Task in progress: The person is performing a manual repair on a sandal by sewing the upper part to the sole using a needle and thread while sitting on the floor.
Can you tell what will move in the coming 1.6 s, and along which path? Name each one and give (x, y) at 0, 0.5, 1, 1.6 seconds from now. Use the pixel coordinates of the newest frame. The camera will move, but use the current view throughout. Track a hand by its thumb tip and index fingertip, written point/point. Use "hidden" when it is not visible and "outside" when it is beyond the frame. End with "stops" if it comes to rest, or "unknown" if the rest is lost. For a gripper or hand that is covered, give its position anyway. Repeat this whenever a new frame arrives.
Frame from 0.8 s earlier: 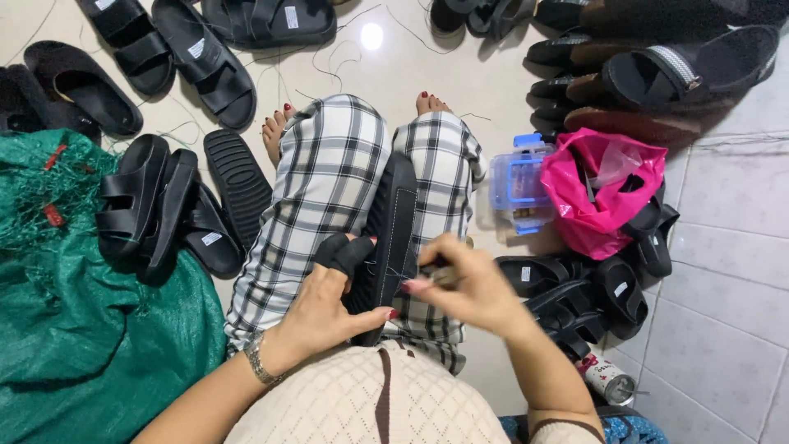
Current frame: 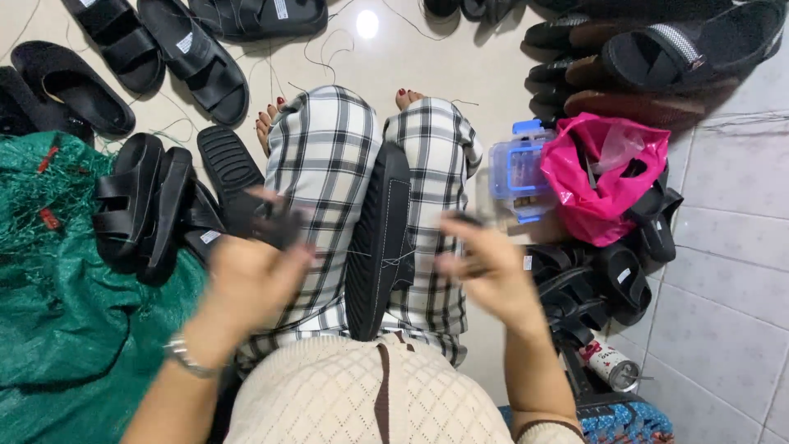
sewing awl: (469, 247) (463, 251) (447, 236) hidden
left hand: (299, 252)/(285, 229) (348, 305)/(322, 319) (347, 331)/(315, 345) (361, 302)/(362, 195)
right hand: (455, 261)/(456, 226) (434, 263)/(435, 271) (422, 222)/(425, 223) (426, 271)/(399, 249)

